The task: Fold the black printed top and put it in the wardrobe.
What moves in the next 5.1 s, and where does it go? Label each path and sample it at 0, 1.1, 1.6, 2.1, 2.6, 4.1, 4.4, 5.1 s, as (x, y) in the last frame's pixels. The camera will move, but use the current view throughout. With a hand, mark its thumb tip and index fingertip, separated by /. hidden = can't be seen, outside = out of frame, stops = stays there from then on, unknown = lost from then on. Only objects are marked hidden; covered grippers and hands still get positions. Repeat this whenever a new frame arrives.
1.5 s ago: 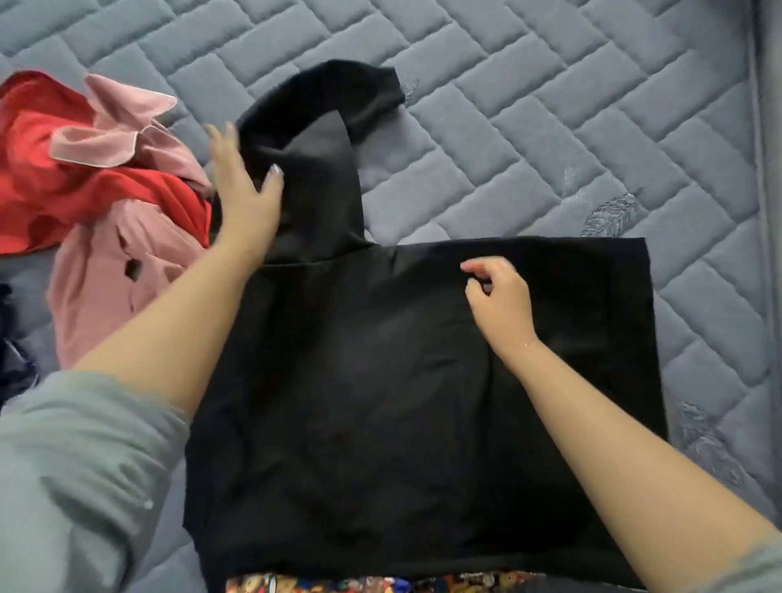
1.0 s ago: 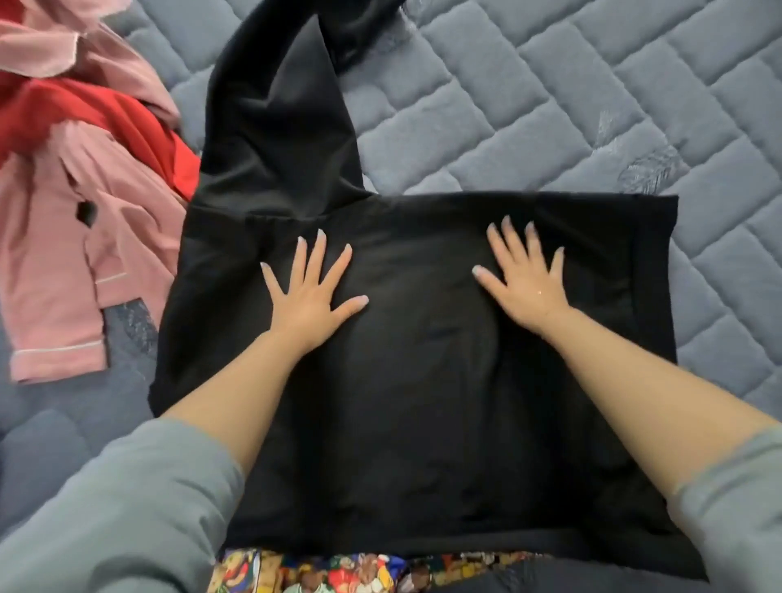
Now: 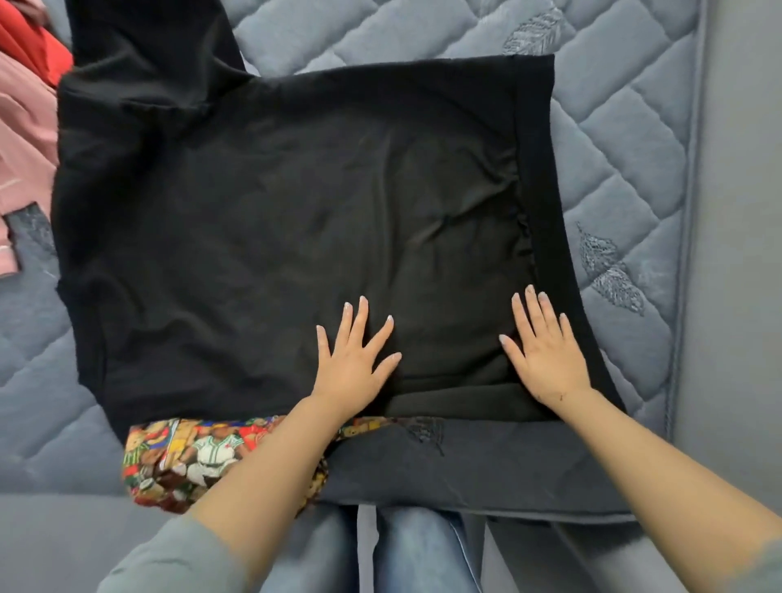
black sweatshirt with teddy bear print: (318, 245) (326, 201) (319, 196) (317, 202) (284, 217) (258, 229) (257, 235) (283, 240)
left hand: (399, 358)/(390, 317) (323, 249)/(308, 244) (408, 312)/(396, 257) (382, 308)/(377, 263) (134, 396)/(108, 385) (80, 390)/(83, 399) (84, 398)/(50, 392) (371, 371)/(373, 322)
right hand: (503, 335)/(521, 297) (522, 208)/(508, 202) (446, 290)/(441, 254) (499, 285)/(509, 247) (197, 418)/(218, 386) (305, 327)/(317, 340) (316, 369)/(315, 365) (539, 305)/(513, 318)

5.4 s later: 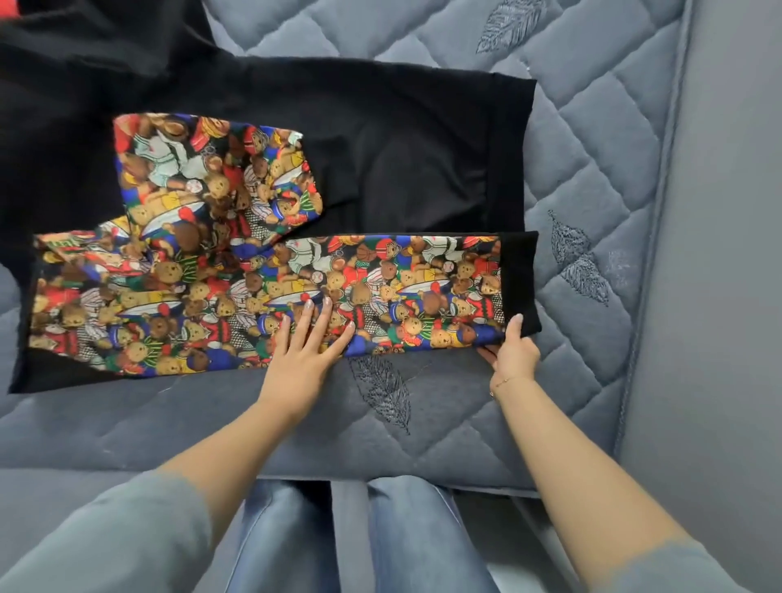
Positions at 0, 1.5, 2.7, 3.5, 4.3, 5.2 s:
black sweatshirt with teddy bear print: (263, 214) (260, 219) (270, 214) (299, 227) (264, 237) (254, 246)
left hand: (315, 365)/(348, 321) (161, 297)/(194, 292) (252, 290)/(238, 247) (296, 91)/(275, 70) (309, 229)/(322, 221) (219, 149)/(228, 130)
right hand: (514, 315)/(494, 326) (488, 265)/(479, 252) (429, 269)/(439, 227) (437, 116)/(448, 93) (476, 249)/(461, 217) (370, 201)/(377, 166)

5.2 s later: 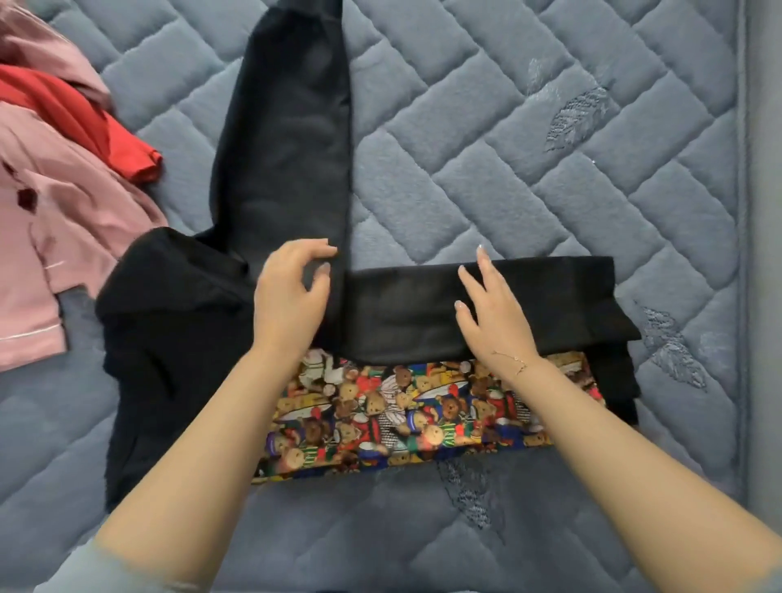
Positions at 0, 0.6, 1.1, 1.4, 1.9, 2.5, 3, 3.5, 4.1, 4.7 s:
black sweatshirt with teddy bear print: (348, 355) (334, 348) (300, 361) (322, 371) (344, 387) (361, 387) (358, 387) (393, 383) (394, 370) (382, 376)
left hand: (322, 268)/(331, 250) (228, 275)/(189, 265) (167, 417)/(145, 399) (194, 426)/(189, 377) (159, 464)/(162, 439) (163, 430)/(133, 424) (456, 337)/(449, 308) (444, 298)/(445, 303) (431, 286)/(426, 294) (475, 330)/(467, 292)
right hand: (456, 301)/(460, 265) (297, 207)/(306, 204) (290, 382)/(302, 349) (330, 330)/(325, 325) (365, 388)/(370, 378) (488, 379)/(494, 376) (604, 348)/(581, 336) (614, 357)/(599, 346) (601, 282)/(601, 288) (527, 324)/(536, 282)

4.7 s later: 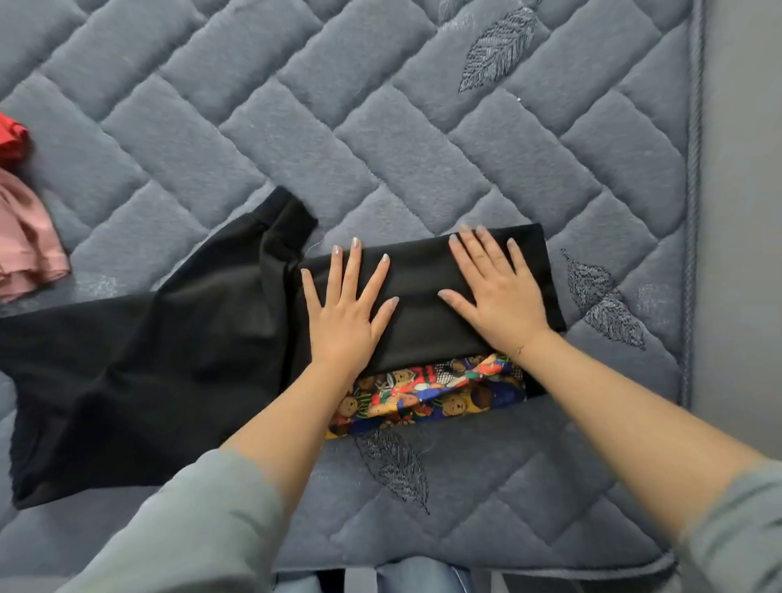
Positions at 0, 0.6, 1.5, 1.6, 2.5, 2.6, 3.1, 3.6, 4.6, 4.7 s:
black sweatshirt with teddy bear print: (287, 355) (269, 364) (277, 357) (282, 360) (278, 361) (278, 360) (289, 361) (182, 416) (110, 386) (122, 381)
left hand: (390, 300)/(381, 259) (161, 372)/(118, 339) (219, 322)/(204, 272) (253, 356)/(240, 301) (317, 355)/(284, 306) (382, 360)/(362, 304) (500, 343)/(494, 312) (181, 351)/(269, 333) outside (7, 392)/(9, 379)
right hand: (446, 290)/(458, 243) (255, 289)/(296, 283) (486, 311)/(509, 296) (492, 320)/(514, 305) (554, 299)/(557, 306) (584, 305)/(569, 310) (561, 289)/(515, 316) (352, 351)/(301, 363) (101, 412)/(101, 350) (111, 404)/(108, 346)

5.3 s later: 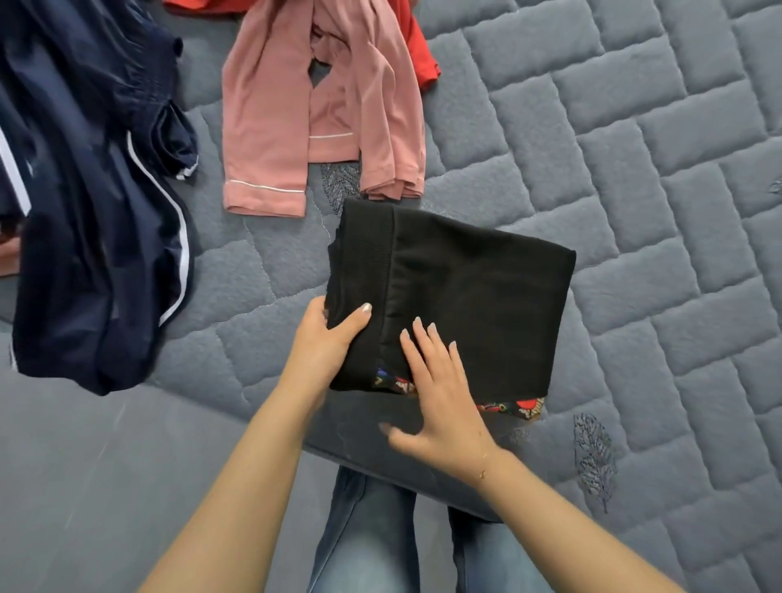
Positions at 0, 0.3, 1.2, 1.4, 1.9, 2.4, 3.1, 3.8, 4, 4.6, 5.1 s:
black sweatshirt with teddy bear print: (446, 306) (467, 322) (515, 341) (513, 344) (521, 357) (555, 344) (533, 338) (517, 342) (524, 335) outside hidden
left hand: (367, 306)/(356, 299) (398, 314)/(392, 290) (428, 408)/(421, 402) (425, 419)/(428, 427) (457, 272)/(432, 258) (489, 232)/(493, 243) (480, 235)/(480, 248) (482, 293)/(462, 301) (491, 288)/(481, 294) outside unknown
right hand: (384, 418)/(403, 331) (467, 375)/(459, 321) (568, 434)/(558, 433) (561, 453)/(564, 453) (611, 338)/(599, 331) (653, 278)/(650, 283) (628, 271)/(620, 285) (599, 316)/(576, 324) (596, 301)/(555, 311) unknown

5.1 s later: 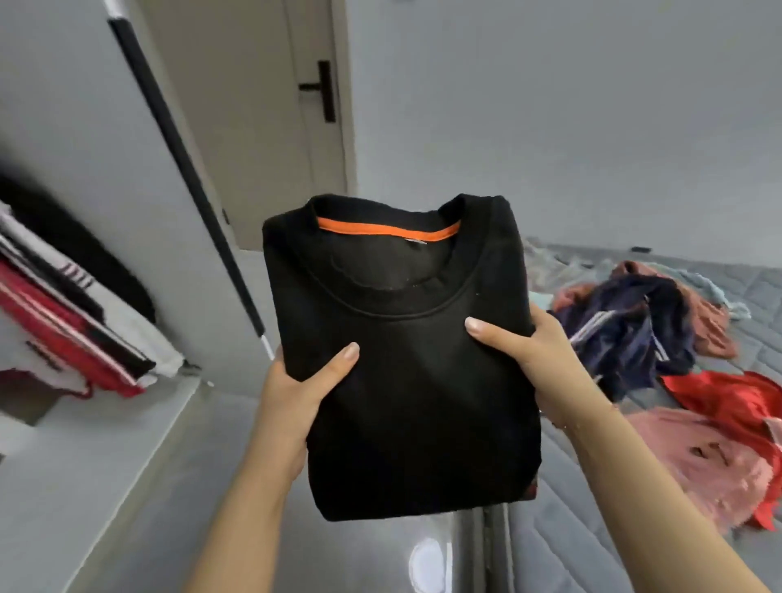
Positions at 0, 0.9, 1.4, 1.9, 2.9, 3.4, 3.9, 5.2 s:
black sweatshirt with teddy bear print: (409, 361) outside outside outside outside outside outside outside
left hand: (359, 351)/(329, 320) outside unknown
right hand: (467, 326)/(473, 300) outside outside outside outside outside outside outside

